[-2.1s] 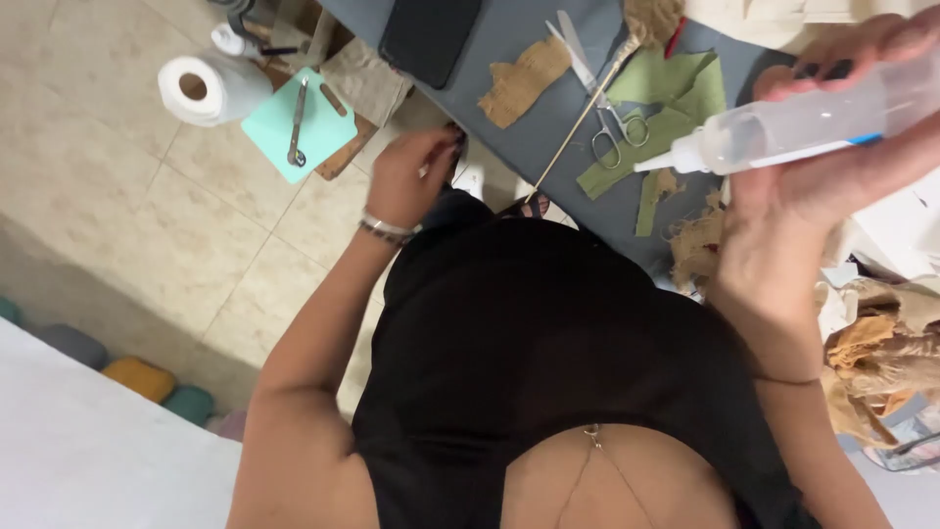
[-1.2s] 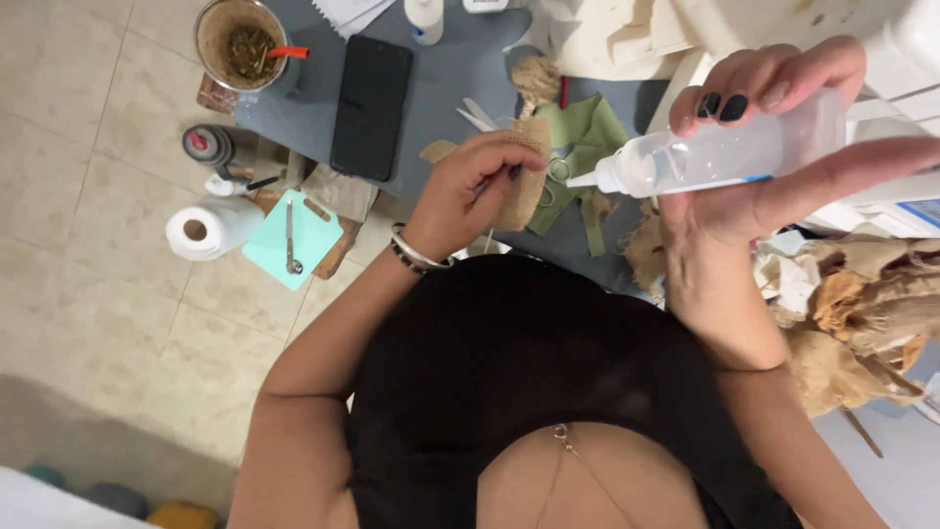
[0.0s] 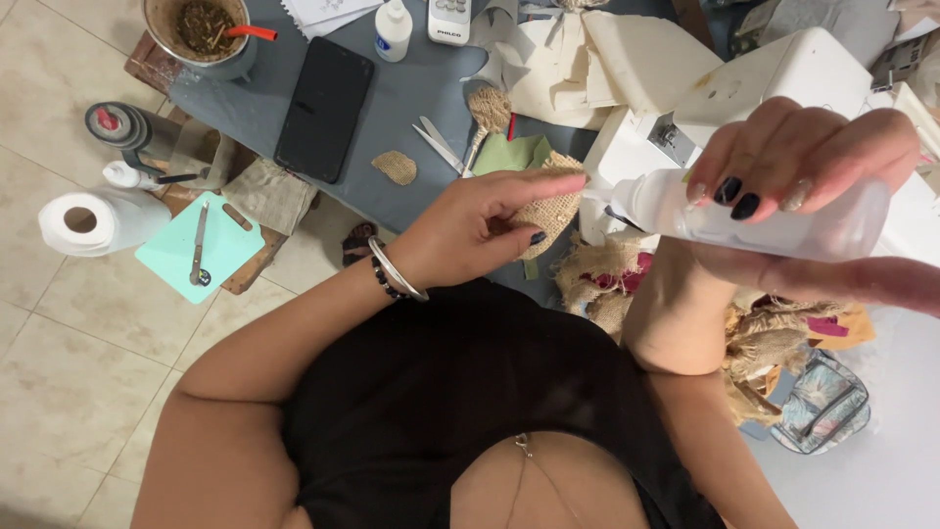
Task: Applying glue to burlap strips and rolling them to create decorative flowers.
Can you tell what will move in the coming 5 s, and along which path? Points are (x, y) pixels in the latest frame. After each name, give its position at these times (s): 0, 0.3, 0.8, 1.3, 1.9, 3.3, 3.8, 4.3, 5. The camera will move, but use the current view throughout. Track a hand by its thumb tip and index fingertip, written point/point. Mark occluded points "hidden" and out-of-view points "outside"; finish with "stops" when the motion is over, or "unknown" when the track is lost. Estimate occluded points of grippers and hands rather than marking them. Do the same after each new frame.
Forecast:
clear plastic glue bottle: (749, 210) (704, 243) (682, 271) (688, 280) (768, 234) (657, 37) (453, 56) (433, 71) (433, 71)
tan burlap strip: (551, 209) (552, 207) (553, 197) (549, 191) (559, 226) (327, 219) (323, 192) (362, 174) (429, 193)
burlap flower on a wooden stick: (489, 109) (489, 109) (489, 109) (489, 109) (489, 109) (489, 109) (489, 109) (489, 109) (573, 147)
left hand: (531, 231)/(582, 181) (522, 220)/(575, 169) (521, 233)/(568, 147) (518, 229)/(566, 125) (517, 258)/(595, 174) (309, 231)/(334, 176) (302, 198)/(321, 138) (334, 178)/(356, 131) (413, 183)/(451, 162)
right hand: outside/(808, 192) (897, 361)/(741, 245) (864, 384)/(706, 269) (823, 398)/(682, 287) outside/(836, 226) (708, 17)/outside (439, 74)/(453, 46) (452, 165)/(468, 176) (522, 201)/(512, 191)

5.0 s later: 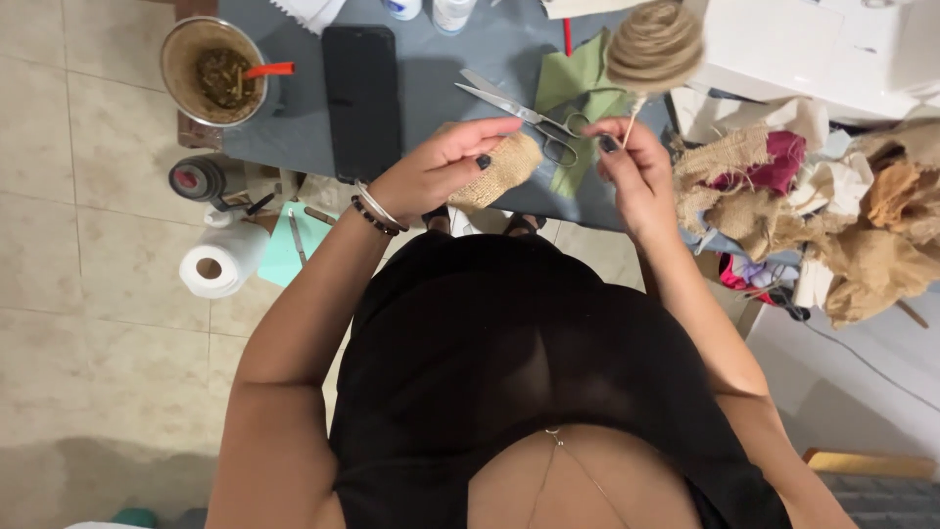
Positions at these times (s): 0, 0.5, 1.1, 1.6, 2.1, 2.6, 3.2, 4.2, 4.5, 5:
tan burlap strip: (496, 170) (540, 185) (528, 164) (538, 164) (539, 162) (534, 172) (570, 149) (652, 104) (697, 102) (721, 71)
burlap flower on a wooden stick: (655, 49) (644, 63) (539, 108) (507, 150) (507, 150) (508, 149) (522, 141) (580, 68) (608, 61) (633, 33)
left hand: (475, 163)/(509, 123) (516, 183)/(534, 159) (497, 177)/(505, 160) (511, 197)/(506, 174) (511, 197)/(500, 182) (512, 191)/(502, 181) (541, 181)/(526, 166) (592, 143)/(562, 141) (619, 135)/(610, 125) (622, 114)/(603, 120)
right hand: (604, 139)/(587, 130) (576, 162)/(582, 156) (576, 183)/(564, 177) (535, 222)/(531, 212) (530, 220)/(522, 212) (520, 217)/(511, 210) (557, 181)/(557, 178) (591, 145)/(604, 143) (624, 129)/(625, 124) (663, 132)/(684, 75)

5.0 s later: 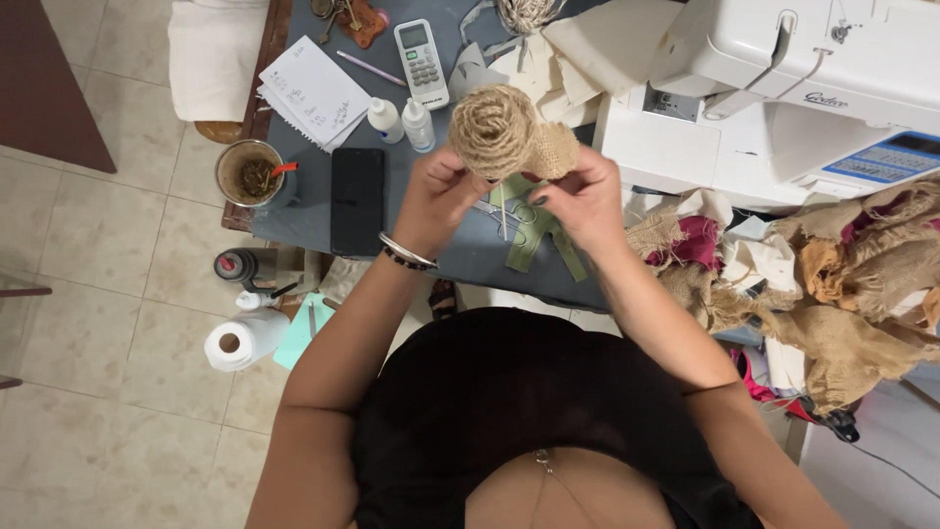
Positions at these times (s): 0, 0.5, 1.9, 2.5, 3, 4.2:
tan burlap strip: (552, 150) (545, 146) (534, 166) (535, 173) (530, 185) (533, 151)
burlap flower on a wooden stick: (493, 131) (474, 107) (474, 97) (483, 97) (498, 101) (574, 73)
left hand: (493, 180)/(483, 185) (499, 158)/(494, 150) (496, 150)/(488, 142) (508, 159)/(491, 164) (508, 168)/(482, 162) (506, 160)/(518, 131)
right hand: (519, 189)/(532, 155) (510, 168)/(517, 163) (510, 177)/(511, 178) (521, 160)/(529, 139) (512, 163)/(523, 152) (546, 132)/(538, 133)

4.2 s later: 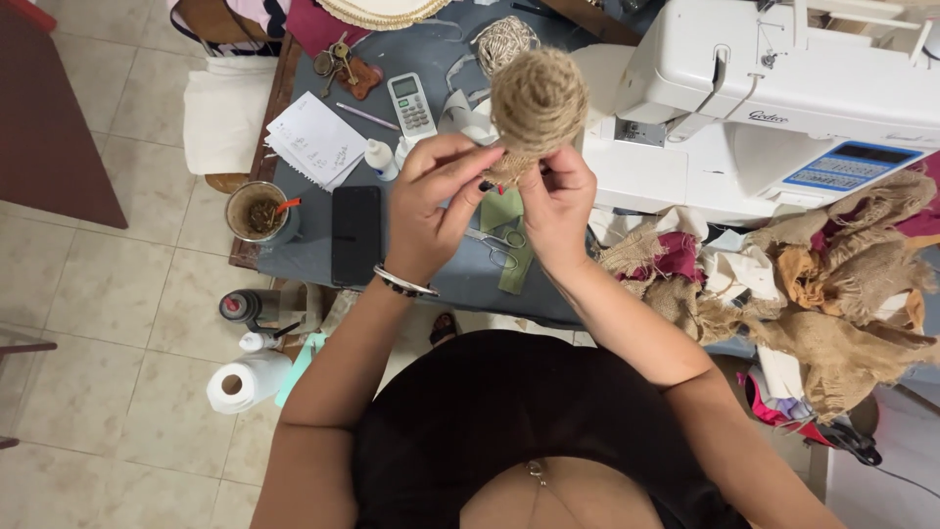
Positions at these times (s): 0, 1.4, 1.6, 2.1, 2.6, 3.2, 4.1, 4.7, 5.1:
tan burlap strip: (508, 168) (482, 134) (482, 144) (488, 153) (489, 130) (491, 95) (482, 76) (493, 103) (499, 108)
burlap flower on a wooden stick: (538, 100) (480, 77) (478, 91) (498, 92) (481, 65) (495, 31) (501, 15) (504, 36) (503, 39)
left hand: (484, 175)/(492, 149) (474, 144)/(476, 143) (474, 146)/(475, 139) (481, 160)/(477, 148) (474, 130)/(474, 129) (493, 103)/(470, 97) (481, 95)/(473, 80) (493, 107)/(486, 88) (505, 110)/(499, 105)
right hand: (520, 152)/(513, 154) (490, 146)/(491, 134) (492, 138)/(494, 140) (487, 145)/(510, 146) (506, 143)/(494, 124) (503, 143)/(499, 94) (493, 85)/(520, 86) (506, 124)/(509, 122) (517, 108)/(530, 109)

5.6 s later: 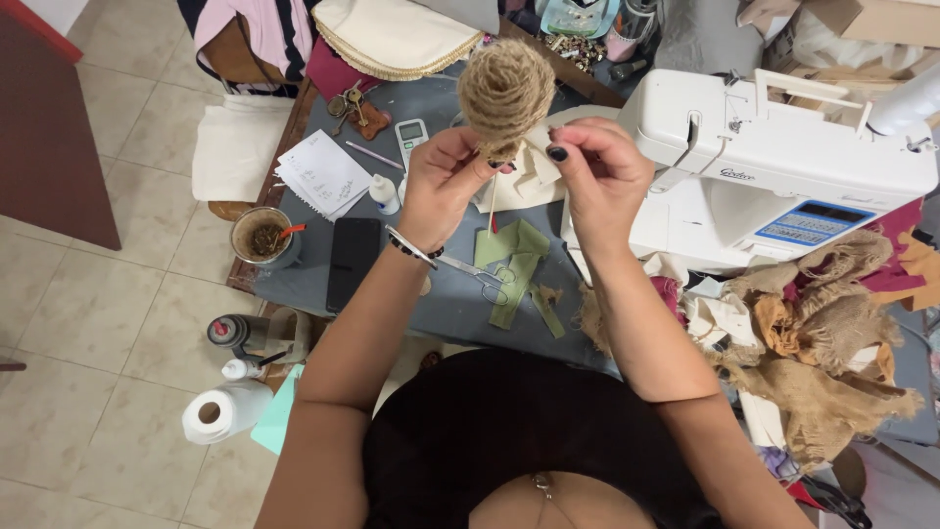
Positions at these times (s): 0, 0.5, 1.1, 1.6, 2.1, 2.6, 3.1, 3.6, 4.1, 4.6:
tan burlap strip: (499, 150) (511, 152) (510, 141) (515, 130) (519, 136) (521, 129) (517, 122) (520, 133) (521, 143) (512, 152)
burlap flower on a wooden stick: (505, 90) (515, 93) (511, 84) (520, 75) (526, 82) (518, 70) (522, 68) (514, 75) (514, 89) (507, 105)
left hand: (506, 153)/(503, 152) (510, 149)/(510, 156) (514, 144)/(517, 143) (527, 136)/(523, 138) (516, 140)/(511, 133) (525, 136)/(513, 124) (509, 138)/(493, 121) (503, 145)/(488, 129) (499, 157)/(489, 140) (498, 161)/(491, 148)
right hand: (552, 139)/(560, 132) (531, 139)/(525, 138) (522, 148)/(531, 138) (520, 144)/(542, 113) (504, 152)/(534, 99) (530, 144)/(541, 132) (529, 139)/(533, 133) (533, 144)/(547, 135) (507, 156)/(550, 127) (504, 161)/(538, 132)

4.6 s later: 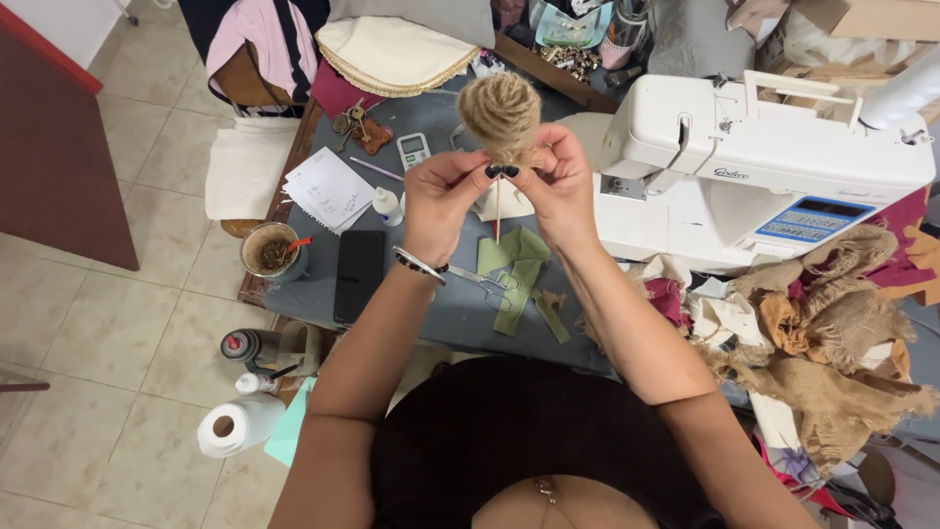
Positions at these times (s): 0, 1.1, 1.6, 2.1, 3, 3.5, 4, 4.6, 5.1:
tan burlap strip: (505, 157) (511, 168) (508, 167) (539, 176) (510, 189) (527, 191) (509, 149) (489, 181) (504, 162)
burlap flower on a wooden stick: (499, 113) (490, 125) (493, 129) (505, 134) (493, 138) (495, 148) (485, 101) (477, 134) (494, 108)
left hand: (492, 166)/(486, 154) (499, 168)/(495, 177) (489, 169)/(489, 171) (501, 176)/(505, 173) (505, 184)/(513, 186) (517, 185)/(514, 213) (508, 166)/(506, 175) (481, 178)/(485, 175) (506, 169)/(508, 182)
right hand: (498, 167)/(530, 137) (495, 167)/(508, 160) (497, 168)/(509, 168) (502, 182)/(525, 167) (522, 196)/(526, 185) (528, 182)/(539, 179) (525, 189)/(523, 166) (493, 204)/(501, 190) (490, 223)/(488, 209)

